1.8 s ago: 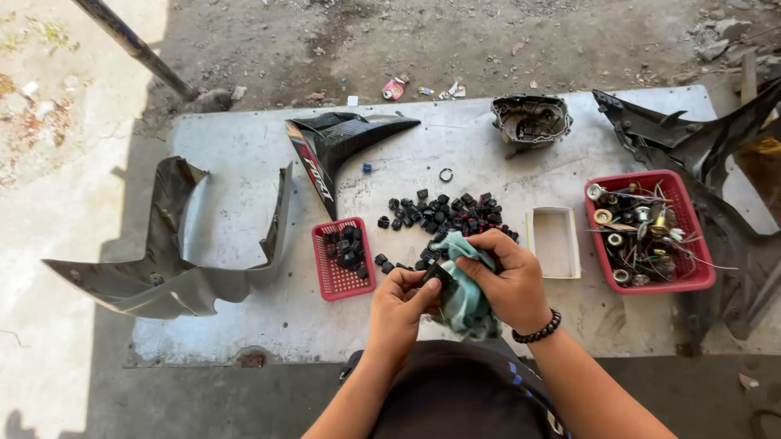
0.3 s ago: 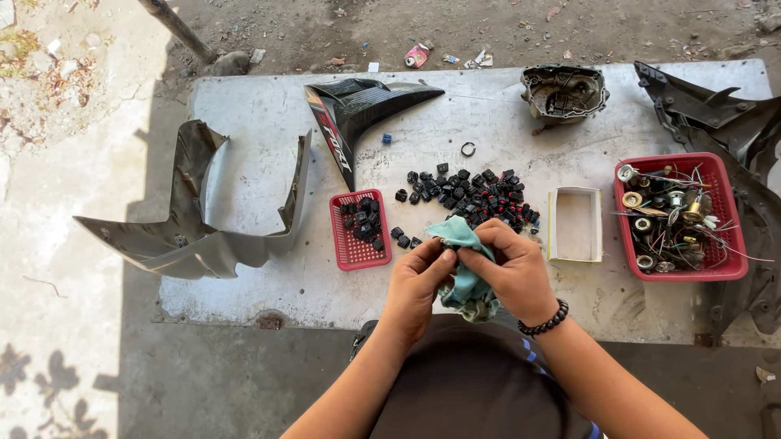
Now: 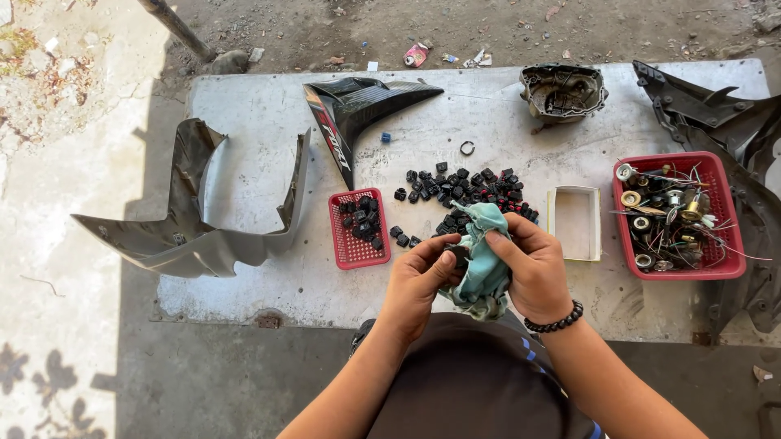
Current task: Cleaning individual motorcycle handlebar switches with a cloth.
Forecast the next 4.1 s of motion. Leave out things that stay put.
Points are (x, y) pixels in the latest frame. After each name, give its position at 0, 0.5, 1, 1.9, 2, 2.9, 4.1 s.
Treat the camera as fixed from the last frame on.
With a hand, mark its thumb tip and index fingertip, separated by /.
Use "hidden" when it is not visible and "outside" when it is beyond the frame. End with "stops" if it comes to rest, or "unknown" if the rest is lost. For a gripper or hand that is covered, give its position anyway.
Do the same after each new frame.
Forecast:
light blue cloth: (482, 261) (481, 261) (482, 262) (483, 266) (490, 255) (461, 268) (464, 281)
black handlebar switch: (456, 256) (454, 258) (448, 260) (450, 262) (440, 254) (436, 253) (442, 256)
left hand: (451, 253)/(455, 238) (449, 257)/(458, 249) (441, 254)/(453, 249) (436, 253)/(451, 245) (428, 244)/(440, 232) (425, 249)/(436, 234) (460, 265)/(443, 254)
right hand: (489, 235)/(487, 231) (484, 239)/(482, 232) (483, 240)/(481, 233) (483, 230)/(488, 234) (511, 213)/(511, 218) (463, 251)/(471, 256) (455, 253)/(451, 248)

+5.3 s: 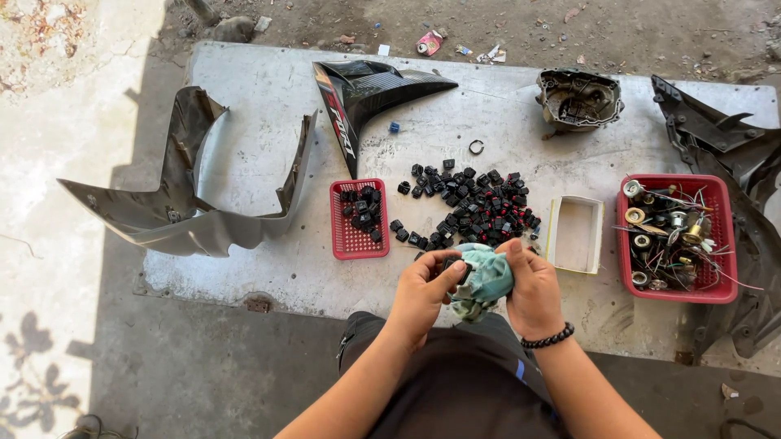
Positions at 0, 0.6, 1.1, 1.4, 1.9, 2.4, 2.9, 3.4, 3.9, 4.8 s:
light blue cloth: (483, 279) (421, 268) (416, 251) (427, 240) (426, 236) (431, 241) (431, 239) (456, 245) (475, 308) (494, 316)
black handlebar switch: (455, 270) (401, 249) hidden hidden hidden hidden hidden hidden hidden hidden
handful of black handlebar switches: (401, 227) (401, 227) (401, 227) (401, 227) (389, 227) (399, 233) (403, 236) (430, 234) (457, 276) (467, 281)
left hand: (462, 264)/(461, 257) (403, 246)/(392, 253) (390, 231)/(385, 237) (397, 247)/(391, 230) (406, 254)/(402, 238) (412, 258)/(406, 243) (419, 256)/(407, 245) (448, 256)/(439, 244) (471, 294)/(474, 284) (465, 268)/(478, 290)
right hand: (517, 239)/(496, 259) (435, 244)/(441, 263) (432, 244)/(433, 256) (463, 230)/(461, 238) (446, 229)/(447, 241) (455, 232)/(455, 245) (466, 226)/(465, 236) (462, 237)/(461, 227) (480, 274)/(468, 278) (484, 291)/(487, 274)

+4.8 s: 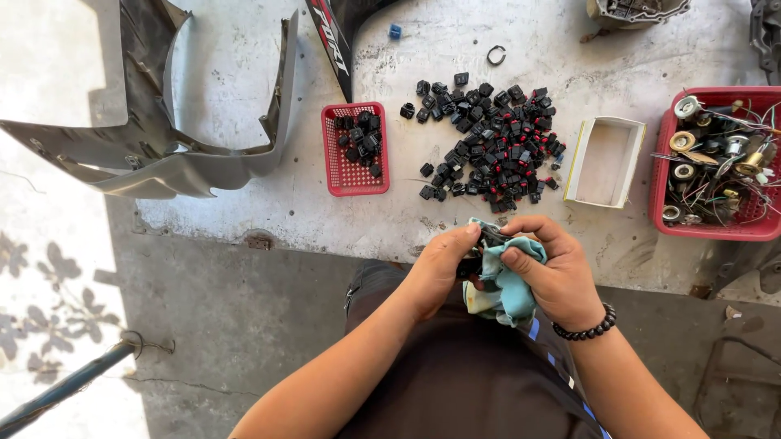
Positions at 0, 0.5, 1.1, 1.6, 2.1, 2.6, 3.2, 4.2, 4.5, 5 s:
light blue cloth: (509, 278) (519, 274) (523, 275) (533, 271) (521, 276) (525, 264) (512, 261) (520, 277) (523, 295) (544, 263)
handful of black handlebar switches: (478, 250) (486, 255) (493, 256) (493, 258) (493, 271) (499, 264) (488, 257) (483, 258) (489, 275) (507, 262)
left hand: (478, 221)/(494, 244) (483, 233)/(489, 250) (492, 244)/(503, 245) (482, 237)/(500, 241) (485, 247)/(504, 254) (487, 242)/(509, 247) (503, 258)/(506, 247) (496, 261)/(491, 254) (503, 278)/(500, 262) (505, 270)/(503, 260)
right hand: (500, 249)/(505, 227) (542, 240)/(539, 235) (512, 241)/(509, 228) (572, 222)/(535, 216) (506, 260)/(498, 232) (549, 215)/(516, 227) (517, 226)/(513, 255) (534, 240)/(505, 218) (509, 244)/(490, 239) (570, 229)/(549, 207)

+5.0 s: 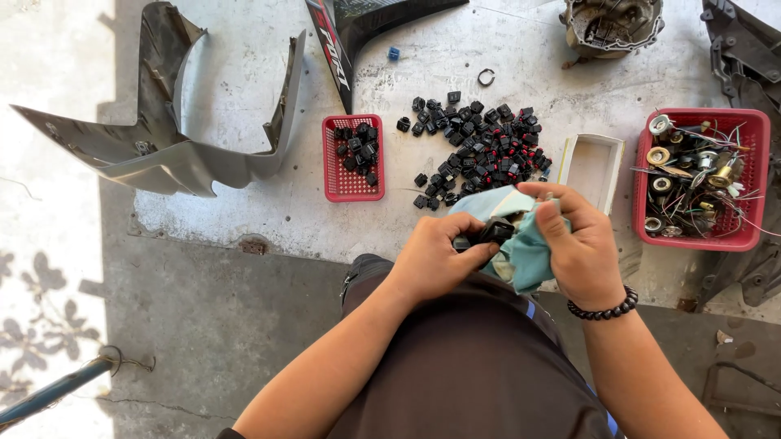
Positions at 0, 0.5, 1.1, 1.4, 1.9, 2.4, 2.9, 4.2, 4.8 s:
light blue cloth: (520, 238) (516, 254) (518, 246) (521, 256) (526, 248) (499, 261) (494, 261) (474, 250) (476, 252)
handful of black handlebar switches: (487, 233) (498, 246) (484, 230) (490, 232) (488, 229) (473, 236) (474, 229) (446, 222) (444, 229)
left hand: (486, 247)/(484, 239) (497, 258)/(492, 249) (491, 234)/(490, 221) (499, 236)/(495, 222) (489, 236)/(488, 221) (475, 243)/(475, 225) (470, 239)/(467, 226) (460, 229)/(453, 225) (468, 241)/(463, 225)
right hand: (540, 203)/(523, 190) (512, 221)/(501, 244) (535, 220)/(499, 197) (525, 219)/(493, 211) (554, 199)/(517, 191) (513, 241)/(482, 214) (510, 250)/(480, 212) (485, 216)/(473, 200) (473, 222)/(460, 219)

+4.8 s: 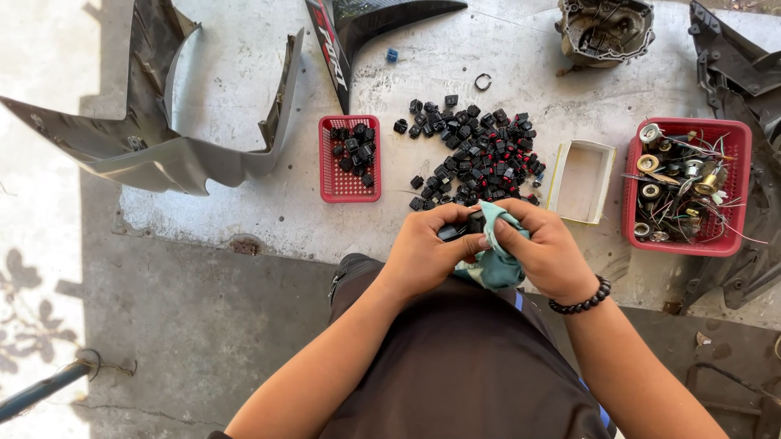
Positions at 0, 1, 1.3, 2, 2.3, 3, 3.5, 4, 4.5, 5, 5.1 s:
light blue cloth: (497, 250) (496, 245) (497, 242) (493, 240) (493, 240) (465, 241) (428, 226) (391, 186) (430, 212) (458, 254) (458, 252)
handful of black handlebar switches: (464, 227) (469, 214) (467, 217) (466, 213) (464, 211) (436, 213) (397, 199) (365, 184) (398, 182) (432, 216) (435, 222)
left hand: (489, 238)/(483, 223) (483, 223)/(475, 222) (483, 229)/(473, 226) (479, 225)/(472, 225) (473, 224)/(467, 222) (448, 215)/(442, 213) (406, 203)/(404, 199) (378, 179)/(374, 176) (406, 182)/(404, 162) (459, 225)/(452, 199) (462, 233)/(453, 212)
right hand: (495, 220)/(481, 217) (516, 197)/(493, 208) (490, 212)/(497, 229) (493, 204)/(494, 215) (488, 205)/(490, 213) (461, 209)/(459, 202) (421, 201)/(411, 194) (393, 159)/(393, 166) (443, 173)/(433, 175) (470, 219)/(459, 213) (466, 215)/(454, 214)

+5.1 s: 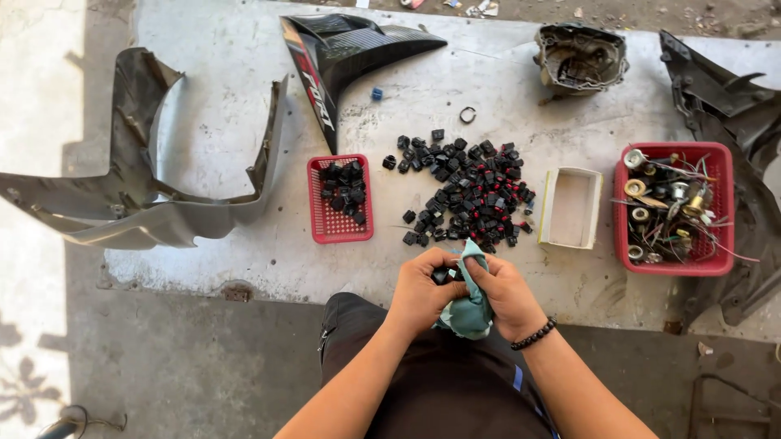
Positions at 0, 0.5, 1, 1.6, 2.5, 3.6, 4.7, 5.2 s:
light blue cloth: (469, 298) (485, 316) (493, 336) (480, 322) (488, 314) (486, 308) (494, 297) (495, 308)
handful of black handlebar switches: (445, 274) (453, 290) (451, 302) (446, 305) (462, 301) (451, 291) (470, 287) (451, 288)
left hand: (474, 285)/(462, 262) (486, 306)/(476, 277) (483, 323)/(476, 286) (476, 324)/(469, 307) (477, 308)/(481, 299) (468, 293)/(474, 282) (480, 290)/(480, 275) (478, 282)/(483, 271)
right hand: (473, 260)/(460, 258) (484, 273)/(476, 293) (475, 304)/(474, 319) (470, 299)/(468, 311) (476, 285)/(472, 296) (487, 281)/(467, 276) (516, 256)/(486, 270) (495, 275)/(491, 305)

